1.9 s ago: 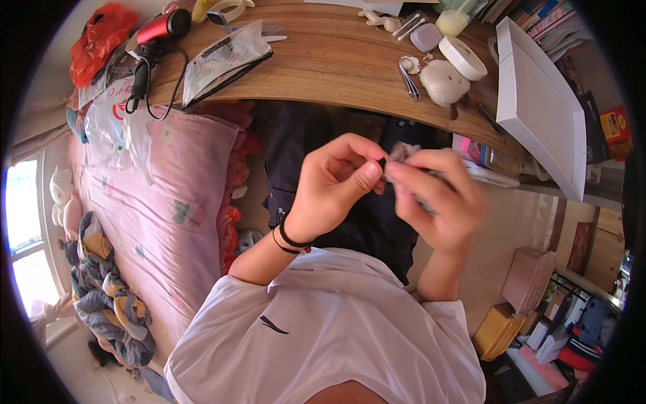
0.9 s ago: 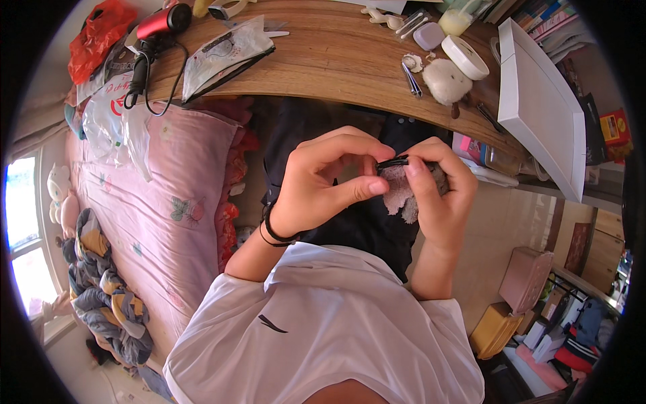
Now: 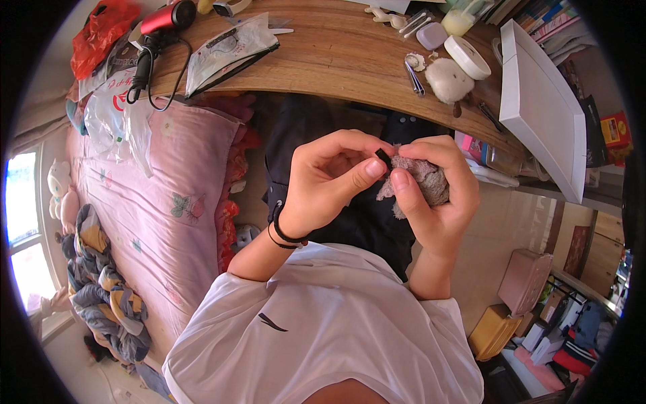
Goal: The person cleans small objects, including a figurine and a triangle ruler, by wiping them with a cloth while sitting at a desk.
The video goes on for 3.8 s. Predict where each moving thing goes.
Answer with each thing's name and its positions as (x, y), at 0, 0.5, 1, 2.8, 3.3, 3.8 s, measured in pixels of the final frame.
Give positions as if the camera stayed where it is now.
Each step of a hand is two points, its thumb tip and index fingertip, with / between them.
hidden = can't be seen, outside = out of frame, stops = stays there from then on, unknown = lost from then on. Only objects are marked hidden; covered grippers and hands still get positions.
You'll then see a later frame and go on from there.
gray-pink cleaning cloth: (418, 180) (417, 176) (418, 178) (394, 169) (407, 178) (408, 186)
small black clip: (384, 159) (384, 151) (381, 151) (214, 71) hidden hidden
left hand: (380, 162)/(383, 145) (381, 157)/(385, 140) (379, 158)/(385, 142) (219, 70)/(217, 64) (355, 28)/(359, 16) (383, 23)/(384, 14)
right hand: (396, 167)/(409, 147) (393, 163)/(397, 148) (395, 166)/(397, 153) (388, 161)/(390, 149) (396, 171)/(401, 158) (395, 176)/(398, 167)

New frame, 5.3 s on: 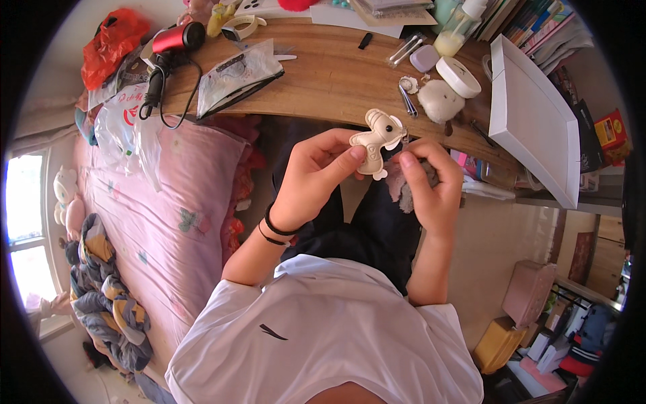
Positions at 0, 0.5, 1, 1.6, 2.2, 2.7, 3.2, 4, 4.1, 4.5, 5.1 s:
gray-pink cleaning cloth: (407, 182) (420, 166) (399, 166) (398, 162) (410, 169) (403, 171) (413, 164) (397, 180) (410, 169) (402, 175) (416, 175)
cream horse figurine keychain: (376, 141) (370, 152) (367, 154) (371, 162) (374, 166) (369, 162) (370, 160) (373, 150) (374, 156) (379, 150) (376, 151)
left hand: (362, 146)/(373, 140) (355, 156)/(366, 145) (361, 164)/(364, 137) (367, 169)/(374, 147) (368, 172)/(376, 150) (362, 170)/(367, 147) (361, 170)/(369, 146) (361, 164)/(372, 136) (363, 166)/(373, 138) (370, 169)/(380, 135) (358, 158)/(375, 129)
right hand: (404, 152)/(405, 156) (432, 136)/(424, 138) (384, 171)/(385, 145) (386, 163)/(385, 136) (385, 153)/(391, 127) (382, 161)/(379, 140) (388, 152)/(391, 134) (383, 163)/(381, 149) (386, 157)/(387, 143) (384, 158)/(383, 145) (390, 165)/(390, 148)

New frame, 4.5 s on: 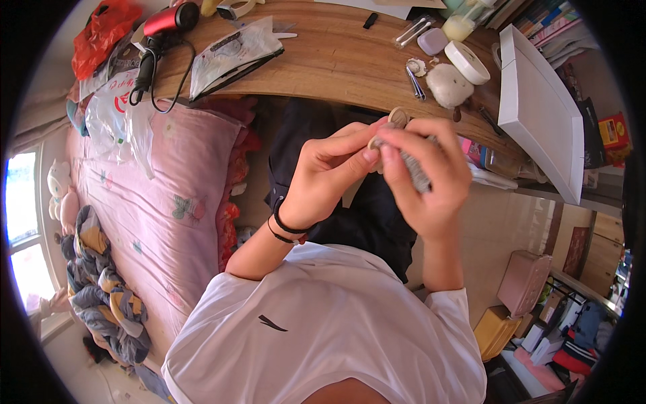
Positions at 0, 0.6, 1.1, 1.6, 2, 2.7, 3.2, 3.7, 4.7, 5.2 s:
gray-pink cleaning cloth: (412, 162) (427, 162) (410, 170) (417, 156) (414, 154) (397, 163) (413, 158) (435, 155) (417, 165) (412, 177)
cream horse figurine keychain: (387, 133) (383, 134) (378, 148) (350, 126) (349, 122) (356, 129) (363, 138) (360, 136) (365, 168) (369, 169)
left hand: (376, 153)/(387, 118) (364, 141)/(381, 111) (363, 137)/(375, 123) (334, 112)/(346, 113) (337, 118)/(341, 95) (349, 133)/(349, 110) (354, 137)/(353, 112) (350, 132)/(352, 107) (349, 145)/(362, 124) (351, 170)/(377, 136)
right hand: (392, 142)/(392, 128) (398, 150)/(400, 132) (389, 175)/(382, 160) (393, 154)/(395, 138) (392, 141)/(397, 125) (374, 151)/(378, 134) (391, 140)/(392, 124) (417, 137)/(422, 121) (411, 147)/(412, 132) (389, 157)/(396, 151)

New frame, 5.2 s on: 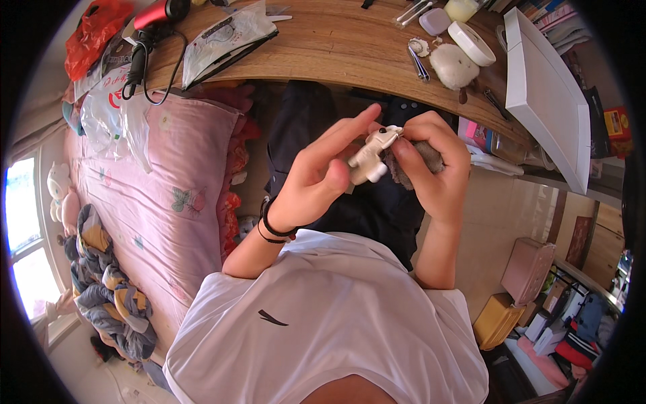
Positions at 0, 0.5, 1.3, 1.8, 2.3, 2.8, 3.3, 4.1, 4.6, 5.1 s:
gray-pink cleaning cloth: (419, 162) (431, 162) (387, 161) (386, 167) (384, 155) (391, 153) (400, 160) (396, 175) (409, 162) (422, 143)
cream horse figurine keychain: (373, 154) (363, 146) (351, 132) (353, 128) (350, 134) (354, 130) (365, 130) (364, 126) (366, 129) (373, 128)
left hand: (353, 154)/(381, 118) (359, 143)/(369, 134) (336, 125)/(358, 117) (337, 121)/(354, 114) (348, 134)/(357, 122) (349, 133)/(359, 119) (360, 143)/(362, 115) (355, 143)/(351, 114) (360, 146)/(357, 117) (367, 144)/(365, 112)
right hand: (394, 141)/(402, 134) (409, 138)/(411, 142) (378, 160)/(375, 137) (380, 157)/(372, 137) (376, 147)/(375, 122) (377, 148)/(381, 125) (381, 148)/(385, 127) (376, 165)/(375, 148) (390, 146)/(394, 124) (401, 128)/(408, 105)

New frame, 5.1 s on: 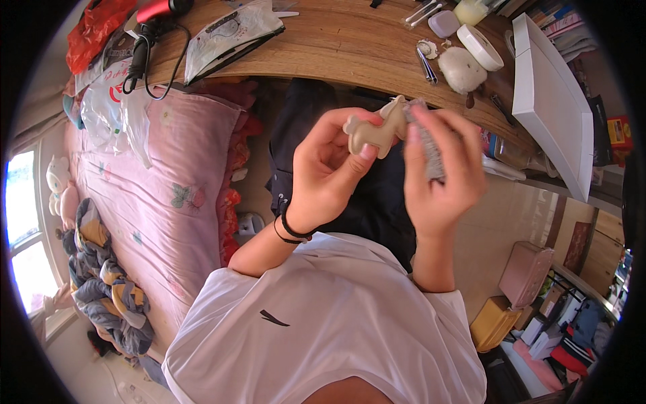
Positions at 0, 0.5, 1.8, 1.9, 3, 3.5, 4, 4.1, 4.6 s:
gray-pink cleaning cloth: (429, 146) (406, 160) (387, 153) (398, 142) (404, 148) (414, 133) (433, 134) (434, 136) (428, 135)
cream horse figurine keychain: (380, 129) (384, 121) (367, 143) (374, 140) (361, 119) (353, 109) (349, 50) (348, 40) outside
left hand: (373, 146)/(371, 113) (382, 143)/(380, 111) (371, 152)/(380, 126) (372, 151)/(380, 125) (346, 123)/(360, 105) (336, 108)/(350, 91) outside outside (309, 9)/outside
right hand: (407, 130)/(416, 108) (392, 141)/(400, 120) (374, 147)/(372, 126) (383, 141)/(383, 117) (401, 142)/(398, 119) (406, 130)/(405, 106) (422, 122)/(426, 107) (423, 125)/(426, 109) (416, 125)/(420, 111)

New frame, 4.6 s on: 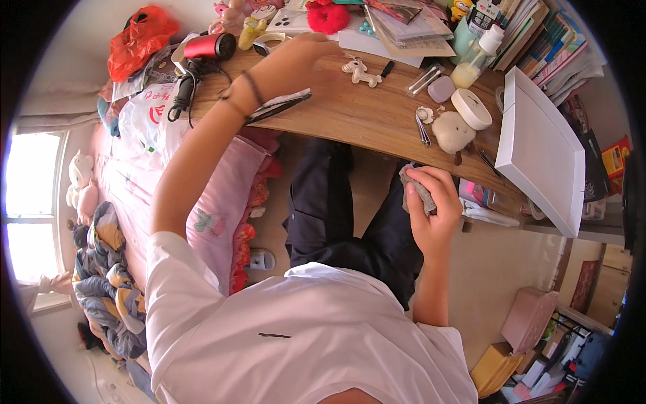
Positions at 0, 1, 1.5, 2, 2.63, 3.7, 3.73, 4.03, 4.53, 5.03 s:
gray-pink cleaning cloth: (418, 190) (403, 154) (394, 136) (435, 162) (400, 185) (396, 177) (392, 177) (397, 174) (416, 181) (402, 181)
translucent pouch with black zipper: (280, 103) (243, 71) (284, 87) (358, 104) (355, 100) stops
small white plastic tube: hidden (309, 80) (363, 116) (424, 126) (388, 147) (374, 179) (374, 179) (377, 177) (379, 162) (377, 170)
left hand: (331, 77)/(342, 55) (226, 63)/(231, 56) (267, 72)/(275, 61) (338, 91)/(354, 72) (357, 139)/(362, 124) (376, 182)/(379, 171) (375, 182)/(377, 172) (375, 183)/(378, 177) (367, 172)/(377, 155) (372, 175)/(383, 180)
right hand: (409, 182)/(412, 170) (322, 80)/(326, 80) (375, 123)/(380, 120) (429, 135)/(433, 132) (390, 158)/(387, 157) (385, 178)/(389, 160) (382, 182)/(385, 163) (396, 168)/(399, 149) (408, 172)/(416, 158) (395, 173)/(400, 160)

